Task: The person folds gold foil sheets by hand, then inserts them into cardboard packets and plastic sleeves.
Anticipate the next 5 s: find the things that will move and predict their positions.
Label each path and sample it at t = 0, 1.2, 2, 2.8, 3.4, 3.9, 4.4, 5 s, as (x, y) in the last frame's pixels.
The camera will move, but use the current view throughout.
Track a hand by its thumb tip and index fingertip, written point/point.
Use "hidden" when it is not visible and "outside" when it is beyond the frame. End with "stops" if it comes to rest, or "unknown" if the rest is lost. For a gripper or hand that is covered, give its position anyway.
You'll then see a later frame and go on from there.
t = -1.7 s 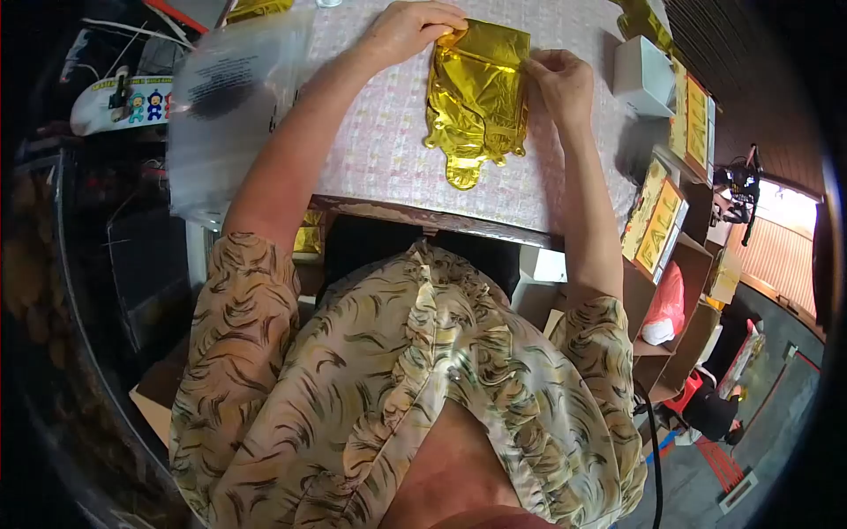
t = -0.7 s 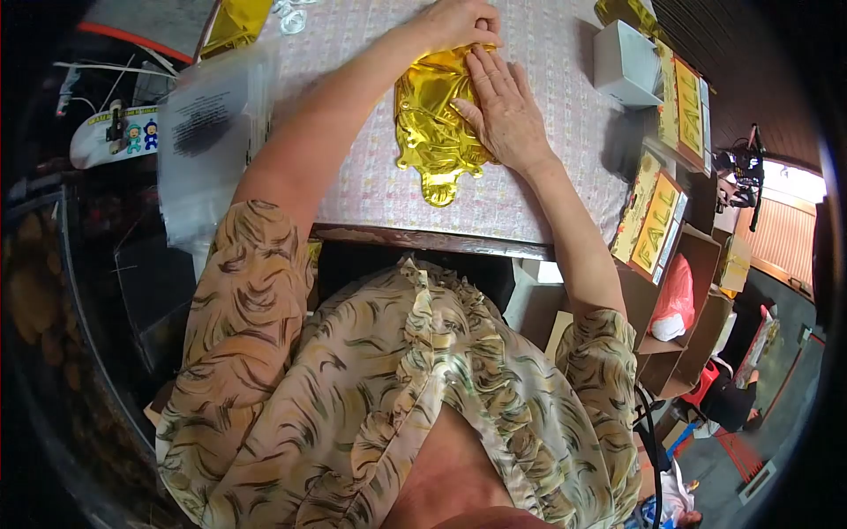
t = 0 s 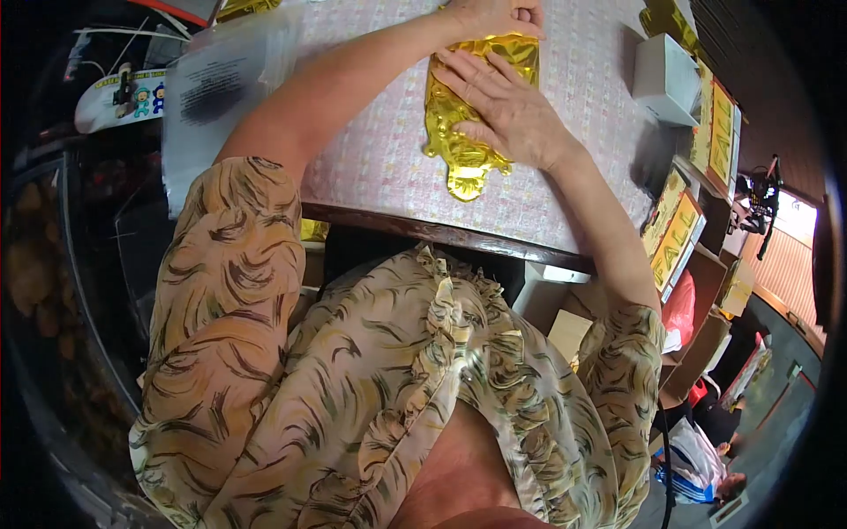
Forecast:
gold foil balloon sheet: (471, 106) (482, 105) (482, 91) (481, 94) (487, 96) (490, 80) (485, 91) (485, 95)
left hand: (538, 33)/(533, 22) (539, 32)/(531, 22) outside (416, 75)/(422, 57) (430, 80)/(484, 76) (431, 84)/(481, 69) (434, 84)/(469, 59) (427, 77)/(435, 68)
right hand: (460, 121)/(440, 69) (539, 104)/(514, 73) (547, 93)/(531, 71) (547, 94)/(532, 71) (549, 89)/(533, 69) (551, 101)/(540, 79) (541, 98)/(536, 86) (539, 101)/(538, 88)

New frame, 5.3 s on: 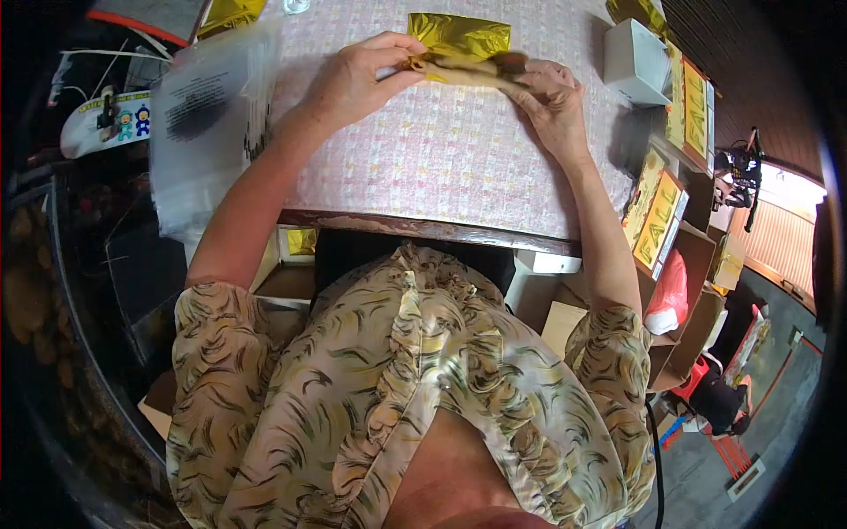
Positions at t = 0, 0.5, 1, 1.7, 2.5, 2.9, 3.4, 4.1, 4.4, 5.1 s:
left hand: (413, 78)/(412, 67) (425, 75)/(415, 53) (411, 87)/(411, 74) (429, 67)/(411, 66) (422, 74)/(407, 68) (409, 72)/(396, 73) (445, 72)/(466, 34) (418, 34)/(424, 7) (428, 54)/(421, 8) (445, 70)/(449, 26)
right hand: (512, 87)/(513, 80) (509, 88)/(511, 82) (511, 96)/(511, 87) (502, 87)/(508, 91) (434, 100)/(466, 42) (433, 98)/(463, 42) (434, 98)/(469, 43) (435, 97)/(480, 46) (435, 96)/(480, 43) (501, 73)/(524, 45)

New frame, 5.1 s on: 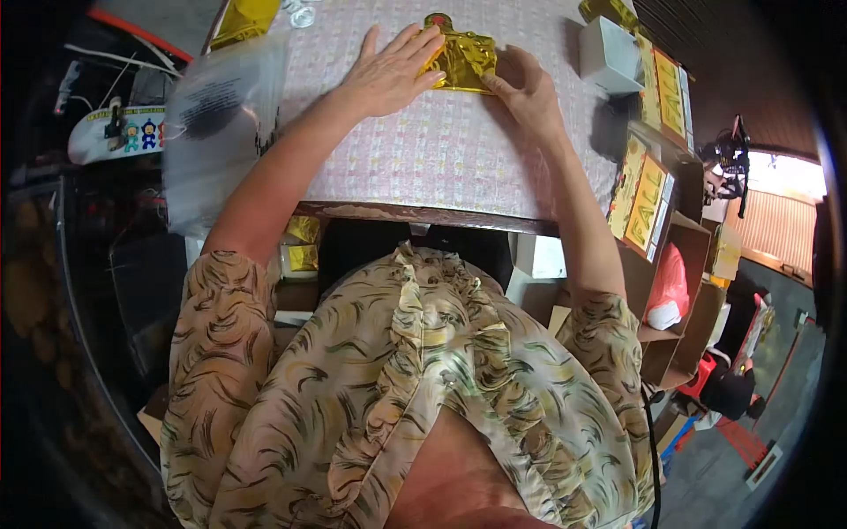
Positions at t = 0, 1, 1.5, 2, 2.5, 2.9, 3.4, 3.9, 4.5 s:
gold foil balloon sheet: (459, 61) (445, 87) (447, 77) (446, 82) (445, 80) (449, 81) (440, 99) (446, 101) (449, 72)
left hand: (435, 75)/(437, 36) (410, 99)/(415, 27) (465, 139)/(466, 111) (466, 133)/(458, 129) (467, 133)/(458, 130) (475, 134)/(466, 124) (396, 81)/(399, 71) (426, 107)/(424, 74) (456, 105)/(444, 100)
right hand: (485, 74)/(504, 47) (484, 119)/(473, 92) (481, 117)/(472, 90) (486, 117)/(475, 98) (486, 114)/(483, 102) (489, 115)/(487, 104) (487, 112)/(486, 108) (489, 109)/(490, 106) (485, 114)/(486, 99)

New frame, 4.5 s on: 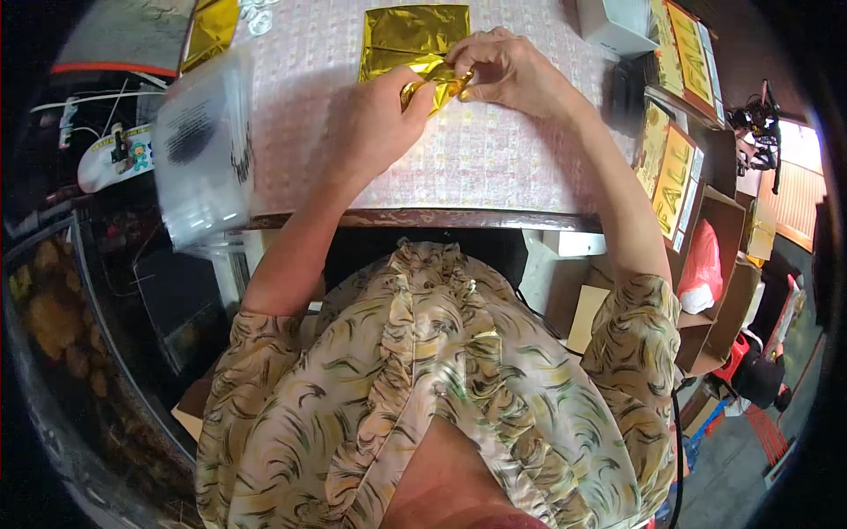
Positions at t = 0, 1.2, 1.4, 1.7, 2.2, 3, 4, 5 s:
left hand: (426, 90)/(414, 86) (412, 78)/(400, 75) (410, 78)/(400, 76) (410, 78)/(401, 74) (410, 79)/(401, 71) (424, 99)/(415, 87) (363, 86)/(353, 88) (418, 89)/(413, 42)
right hand: (467, 94)/(465, 76) (456, 73)/(463, 67) (460, 87)/(455, 70) (461, 103)/(442, 79) (479, 116)/(454, 81) (485, 100)/(455, 75) (462, 83)/(464, 81) (463, 81)/(471, 77)

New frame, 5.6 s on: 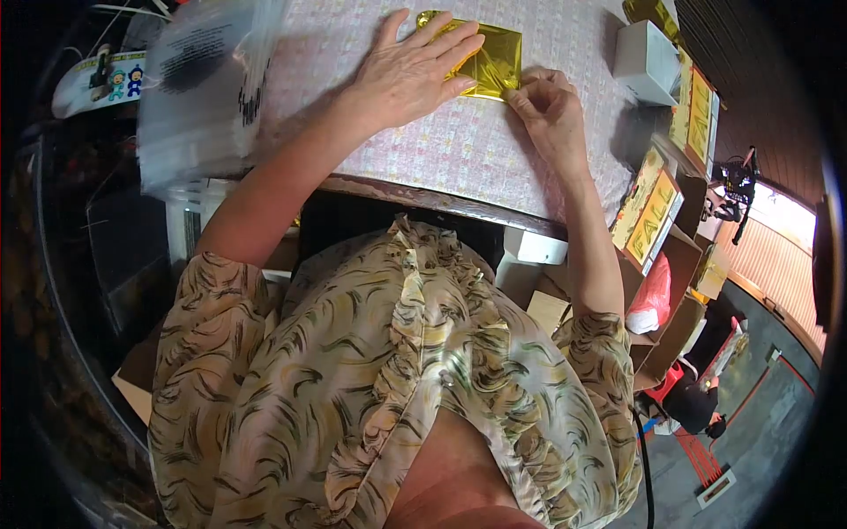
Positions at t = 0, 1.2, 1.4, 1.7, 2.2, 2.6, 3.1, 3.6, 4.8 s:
gold foil balloon sheet: (482, 61) (475, 53) (461, 55) (457, 51) (457, 54) stops
right hand: (512, 95)/(516, 97) (443, 95)/(488, 44) stops

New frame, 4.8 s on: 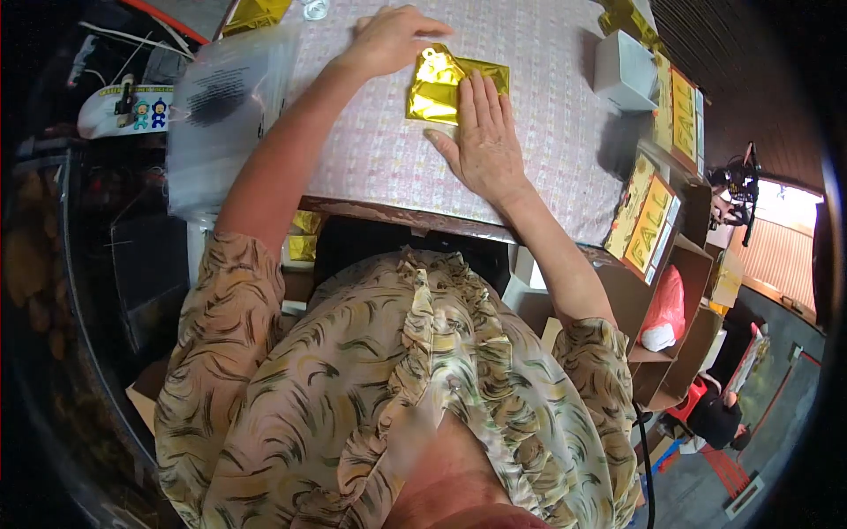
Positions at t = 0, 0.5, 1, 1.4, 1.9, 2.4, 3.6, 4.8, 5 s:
gold foil balloon sheet: (450, 89) (451, 90) (450, 89) (451, 89) (460, 95) (468, 94) (473, 102) (470, 106) (461, 100)
left hand: (426, 34)/(440, 24) (443, 52)/(448, 54) (448, 58)/(435, 52) (442, 60)/(436, 57) (444, 55)/(440, 51) (452, 77)/(428, 35) (452, 80)/(447, 66) (464, 118)/(456, 68) (447, 117)/(453, 71)
right hand: (429, 133)/(470, 80) (428, 134)/(466, 78) (427, 135)/(468, 80) (428, 135)/(466, 80) (461, 57)/(465, 39) (454, 53)/(452, 41) (462, 73)/(462, 68) (468, 81)/(467, 50) (438, 118)/(459, 75)

